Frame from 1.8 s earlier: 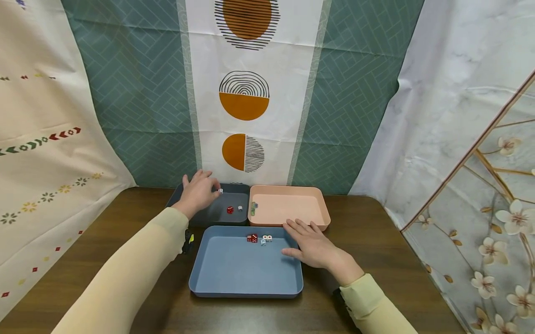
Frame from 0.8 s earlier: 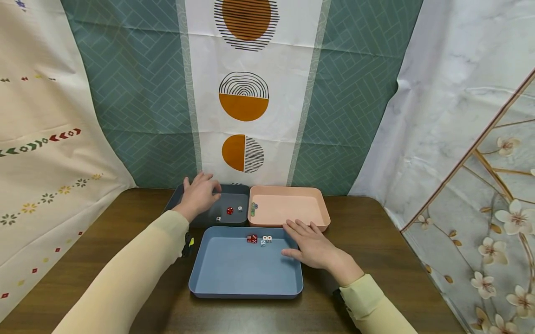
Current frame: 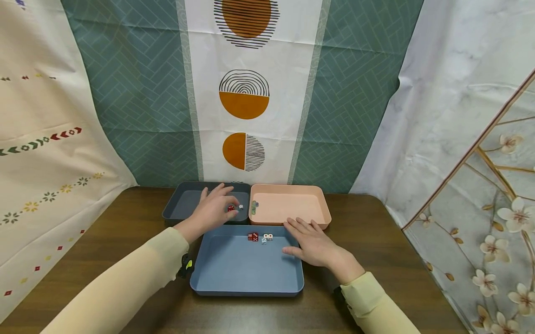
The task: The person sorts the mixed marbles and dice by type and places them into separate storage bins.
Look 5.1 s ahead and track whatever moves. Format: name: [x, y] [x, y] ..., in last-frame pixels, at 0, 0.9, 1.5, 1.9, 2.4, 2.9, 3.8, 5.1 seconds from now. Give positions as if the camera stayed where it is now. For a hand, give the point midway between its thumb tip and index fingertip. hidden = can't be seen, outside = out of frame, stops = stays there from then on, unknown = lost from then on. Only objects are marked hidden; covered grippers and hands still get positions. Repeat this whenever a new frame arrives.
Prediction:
small red die: [249, 237] [249, 237] [249, 237] [249, 237] [250, 238] [249, 238] [248, 240] [226, 207]
left hand: [234, 212] [245, 234] [247, 239] [248, 240] [248, 243] [245, 244] [244, 243] [221, 211]

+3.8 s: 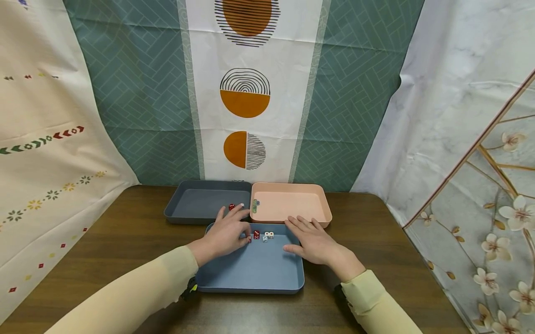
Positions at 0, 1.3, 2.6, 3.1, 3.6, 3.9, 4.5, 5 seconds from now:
small red die: [249, 238] [226, 206] [219, 190] [209, 214] stops
left hand: [245, 241] [222, 209] [216, 193] [216, 190] [225, 197] [233, 204] [245, 221] [250, 232]

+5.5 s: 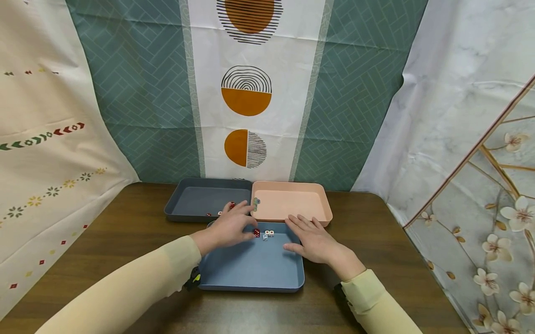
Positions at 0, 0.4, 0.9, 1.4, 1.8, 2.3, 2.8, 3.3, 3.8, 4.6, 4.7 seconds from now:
large red die: [257, 233] [257, 233] [257, 233] [257, 234] [258, 235] [259, 235] [257, 229] [249, 215] [237, 202] [222, 188] [222, 188]
left hand: [253, 235] [254, 235] [253, 237] [254, 238] [253, 239] [254, 239] [251, 233] [244, 218] [233, 206] [217, 191] [217, 190]

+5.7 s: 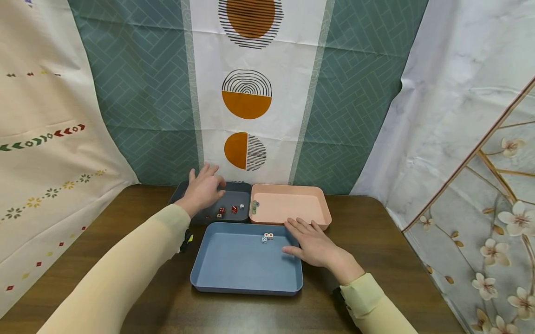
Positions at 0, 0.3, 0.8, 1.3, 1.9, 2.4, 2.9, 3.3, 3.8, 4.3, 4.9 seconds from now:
left hand: [221, 191] [229, 198] [244, 211] [253, 222] [260, 235] [261, 241] [262, 244] [263, 245] [261, 243] stops

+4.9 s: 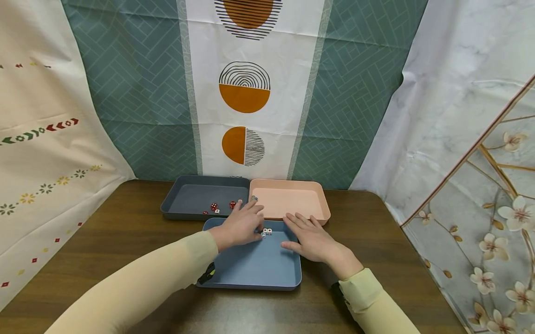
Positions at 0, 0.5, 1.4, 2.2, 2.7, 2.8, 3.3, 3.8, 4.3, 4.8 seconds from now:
small pale die: [263, 234] [263, 234] [263, 232] [251, 212] [241, 204] [239, 202] [227, 196] [224, 192] stops
left hand: [258, 238] [258, 238] [258, 234] [246, 215] [236, 207] [235, 206] [223, 198] [219, 194] stops

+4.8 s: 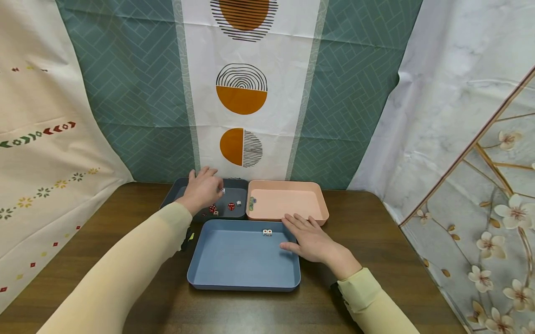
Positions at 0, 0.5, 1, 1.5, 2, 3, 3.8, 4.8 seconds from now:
small pale die: [223, 190] [219, 208] stops
left hand: [218, 193] [217, 194] [221, 194] [235, 202] [246, 212] [266, 233] [263, 237] [257, 238]

